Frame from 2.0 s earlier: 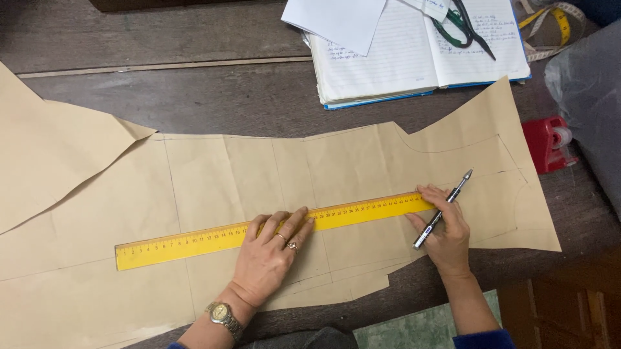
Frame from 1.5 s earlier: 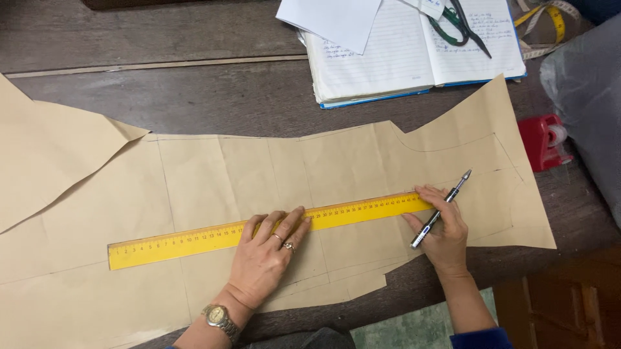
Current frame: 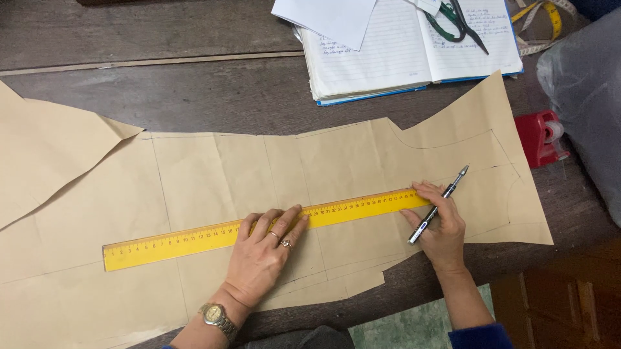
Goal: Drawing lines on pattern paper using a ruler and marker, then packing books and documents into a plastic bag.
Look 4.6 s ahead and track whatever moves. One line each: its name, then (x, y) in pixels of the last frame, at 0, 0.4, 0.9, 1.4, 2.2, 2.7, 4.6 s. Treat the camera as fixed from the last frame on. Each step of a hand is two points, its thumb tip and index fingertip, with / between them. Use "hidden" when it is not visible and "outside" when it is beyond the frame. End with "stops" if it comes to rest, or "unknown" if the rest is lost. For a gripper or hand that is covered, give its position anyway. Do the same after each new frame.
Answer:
yellow ruler: (269, 227) (267, 228) (267, 227) (272, 226) (270, 225) (271, 225) (209, 269)
black and silver pen: (438, 205) (438, 205) (440, 204) (364, 198) (419, 189) (458, 183) (373, 218)
left hand: (289, 236)/(305, 217) (307, 254)/(304, 238) (339, 255)/(349, 227) (337, 251)/(341, 231) stops
right hand: (402, 210)/(419, 191) (402, 210)/(417, 191) (406, 209)/(420, 189) (342, 199)/(332, 200) (393, 191)/(384, 190) (434, 182)/(427, 183) (345, 229)/(350, 212)

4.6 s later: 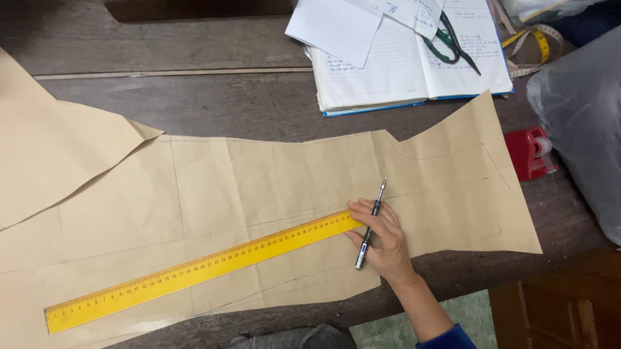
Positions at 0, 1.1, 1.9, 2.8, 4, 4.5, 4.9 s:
yellow ruler: (215, 266) (215, 248) (216, 247) (214, 246) (214, 247) (216, 247) (220, 246)
black and silver pen: (372, 223) (341, 237) (340, 237) (340, 237) (340, 236) (341, 237) (347, 235)
right hand: (345, 233)/(350, 216) (316, 246)/(320, 231) (315, 243)/(319, 229) (314, 243)/(319, 229) (314, 244)/(319, 229) (314, 244)/(319, 230) (328, 233)/(321, 213)

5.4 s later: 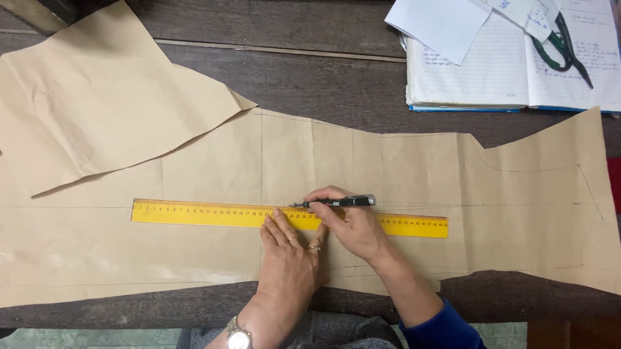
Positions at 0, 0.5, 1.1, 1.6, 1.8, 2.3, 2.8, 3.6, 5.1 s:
black and silver pen: (333, 203) (332, 203) (401, 211) (409, 230) (401, 233) (408, 218) (407, 219) (407, 218) (358, 205)
left hand: (311, 252)/(326, 223) (314, 254)/(325, 222) (320, 261)/(326, 223) (306, 249)/(321, 221) (279, 235)/(293, 207) (277, 226)/(282, 215) (274, 225)/(281, 214) (276, 226)/(281, 215) (308, 246)/(329, 218)
right hand: (316, 205)/(306, 202) (313, 206)/(307, 205) (379, 211)/(369, 208) (389, 230)/(386, 211) (376, 242)/(381, 216) (381, 223)/(389, 202) (380, 222)/(390, 204) (381, 222)/(389, 203) (336, 203)/(324, 197)

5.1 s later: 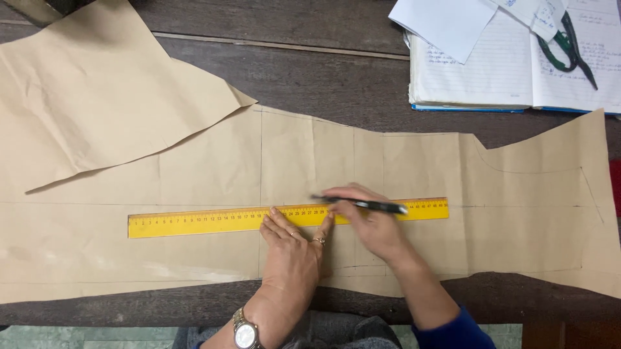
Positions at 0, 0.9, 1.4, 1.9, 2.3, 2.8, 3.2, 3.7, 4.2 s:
yellow ruler: (289, 217) (288, 216) (286, 216) (289, 220) (304, 249) (309, 251) (310, 254) (353, 268) (420, 212)
black and silver pen: (359, 204) (383, 193) (427, 198) (418, 227) (406, 239) (403, 241) (398, 241) (434, 265) (506, 239)
left hand: (308, 244)/(330, 216) (310, 245)/(330, 216) (304, 243)/(330, 215) (273, 238)/(266, 206) (274, 249)/(253, 246) (275, 241)/(270, 243) (275, 248)/(269, 249) (327, 257)/(323, 253) (367, 238)/(383, 211)
right hand: (337, 202)/(325, 195) (360, 195)/(353, 197) (403, 196)/(393, 197) (394, 232)/(399, 206) (370, 251)/(391, 222) (381, 246)/(390, 227) (379, 250)/(385, 227) (416, 275)/(420, 253) (478, 242)/(495, 224)

